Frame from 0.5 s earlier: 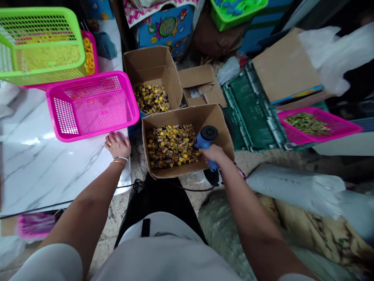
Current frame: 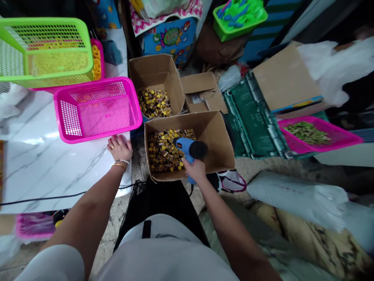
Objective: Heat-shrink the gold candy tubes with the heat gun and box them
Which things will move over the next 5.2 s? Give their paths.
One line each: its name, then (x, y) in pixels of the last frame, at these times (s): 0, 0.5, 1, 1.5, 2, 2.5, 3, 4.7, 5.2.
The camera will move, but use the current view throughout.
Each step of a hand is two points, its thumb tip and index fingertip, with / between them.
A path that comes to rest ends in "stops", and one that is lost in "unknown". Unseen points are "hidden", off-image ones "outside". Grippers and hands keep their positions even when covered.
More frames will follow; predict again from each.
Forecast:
blue heat gun: (189, 150) (186, 148) (199, 168) (200, 172) (210, 180) (205, 170) (212, 162) hidden (204, 167)
long cardboard box of gold candy tubes: (187, 147) (187, 147) (190, 158) (185, 170) (185, 172) (182, 163) stops
left hand: (129, 142)/(120, 135) (130, 143)/(119, 137) (168, 132)/(162, 119) (165, 155)/(159, 152) (159, 160)/(153, 154) (160, 147)/(153, 144) (141, 157)/(141, 149) stops
right hand: (182, 158)/(184, 164) (181, 156)/(184, 160) (191, 175)/(193, 181) (193, 177)/(192, 181) (200, 188)/(200, 191) (197, 179)/(198, 182) (203, 170)/(204, 174) unknown

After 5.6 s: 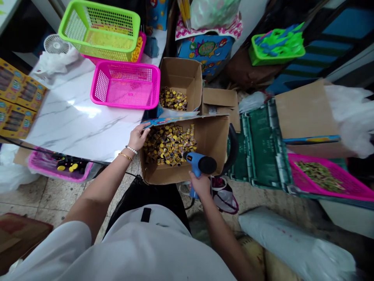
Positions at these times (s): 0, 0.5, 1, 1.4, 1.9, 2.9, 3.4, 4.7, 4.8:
blue heat gun: (198, 164) (187, 157) (180, 146) (180, 142) (177, 147) (194, 135) (175, 133) (196, 159) (197, 162)
left hand: (149, 129)/(150, 124) (149, 130)/(150, 125) (148, 130)/(149, 125) (147, 127)/(148, 123) (147, 125)/(148, 121) (147, 125)/(148, 121) (143, 123)/(148, 120) (149, 143)/(145, 139) (146, 149)/(143, 144)
right hand: (190, 173)/(192, 178) (179, 166)/(181, 172) (175, 154)/(177, 157) (173, 148)/(175, 152) (170, 152)/(171, 156) (186, 138)/(185, 142) (167, 136)/(167, 141) (187, 162)/(187, 168) (188, 167)/(188, 173)

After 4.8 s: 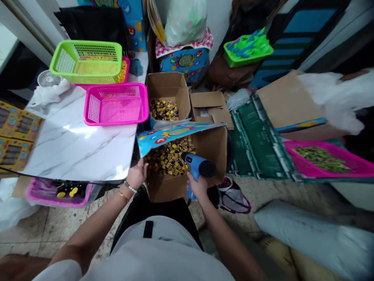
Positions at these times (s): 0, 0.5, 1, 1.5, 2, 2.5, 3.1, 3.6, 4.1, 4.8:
blue heat gun: (196, 166) (166, 157) (158, 154) (175, 170) (181, 161) (187, 183) (220, 171) (215, 166) (196, 151) (178, 139)
long cardboard box of gold candy tubes: (183, 161) (178, 156) (181, 155) (180, 157) (180, 156) (179, 155) (185, 146) (186, 148) (182, 148) (180, 145)
left hand: (144, 162)/(140, 158) (136, 156)/(131, 159) (136, 159)/(134, 162) (138, 161)/(135, 163) (138, 161)/(135, 163) (143, 172)/(137, 167) (147, 164)/(146, 165) (156, 147)/(149, 148) (143, 146)/(141, 144) (143, 149)/(139, 143)
right hand: (188, 173)/(189, 179) (161, 164)/(163, 168) (151, 160)/(152, 165) (171, 181)/(175, 186) (175, 170)/(178, 178) (183, 195)/(189, 205) (210, 181)/(213, 189) (206, 176)/(210, 186) (190, 160)/(194, 166) (173, 147)/(174, 151)

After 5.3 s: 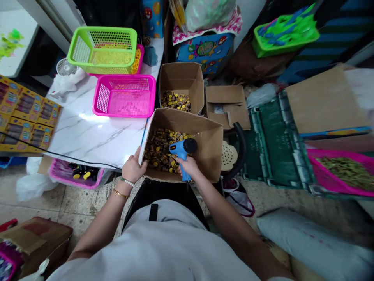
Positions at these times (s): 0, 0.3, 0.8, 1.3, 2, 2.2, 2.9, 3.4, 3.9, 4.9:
blue heat gun: (182, 150) (184, 144) (201, 146) (184, 136) (198, 152) (183, 148) (212, 157) (227, 149) (202, 151) (170, 147)
long cardboard box of gold candy tubes: (182, 146) (182, 146) (188, 143) (193, 147) (191, 146) (191, 146) (190, 146) (199, 131) (195, 143) (192, 142)
left hand: (145, 161)/(138, 148) (142, 165)/(139, 155) (150, 158)/(146, 156) (154, 167)/(148, 160) (157, 166)/(148, 160) (156, 166)/(147, 160) (150, 166)/(144, 162) (173, 126)/(163, 129) (159, 159)/(152, 157) (154, 160)/(146, 155)
right hand: (175, 159)/(177, 162) (176, 153)/(178, 156) (196, 159)/(200, 161) (178, 145)/(180, 148) (198, 166)/(203, 168) (181, 162)/(185, 164) (212, 171)/(216, 174) (220, 161)/(224, 165) (201, 165)/(206, 167) (170, 162)/(175, 163)

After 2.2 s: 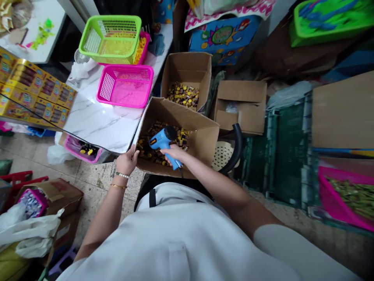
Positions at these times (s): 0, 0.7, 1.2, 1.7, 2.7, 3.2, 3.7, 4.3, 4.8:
blue heat gun: (164, 140) (191, 153) (206, 148) (181, 146) (155, 138) (166, 146) (175, 136) (190, 166) (177, 164)
long cardboard box of gold candy tubes: (175, 140) (173, 140) (183, 127) (177, 138) (176, 136) (175, 136) (173, 135) (171, 132) (164, 138)
left hand: (137, 152)/(133, 146) (132, 151)/(129, 147) (153, 119)/(146, 121) (138, 146)/(136, 144) (136, 146)/(132, 142) (136, 145)/(132, 141) (135, 141)/(134, 142) (140, 134)/(141, 133) (135, 147)/(128, 149)
right hand: (160, 153)/(163, 155) (188, 166)/(191, 169) (197, 157)/(199, 162) (178, 158)/(182, 161) (153, 151)/(157, 152) (167, 159)/(172, 159) (168, 147)/(171, 149) (179, 174)/(181, 178) (166, 170)/(168, 173)

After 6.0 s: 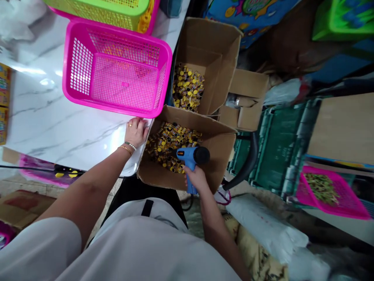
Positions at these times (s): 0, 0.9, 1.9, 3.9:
blue heat gun: (192, 157) (168, 140) (208, 185) (288, 193)
left hand: (148, 129)/(146, 123) (148, 129)/(145, 123) (147, 129)/(145, 123) (213, 186)/(211, 186)
right hand: (183, 167)/(185, 169) (170, 150)/(175, 147) (200, 192)/(202, 192) (253, 197)/(254, 205)

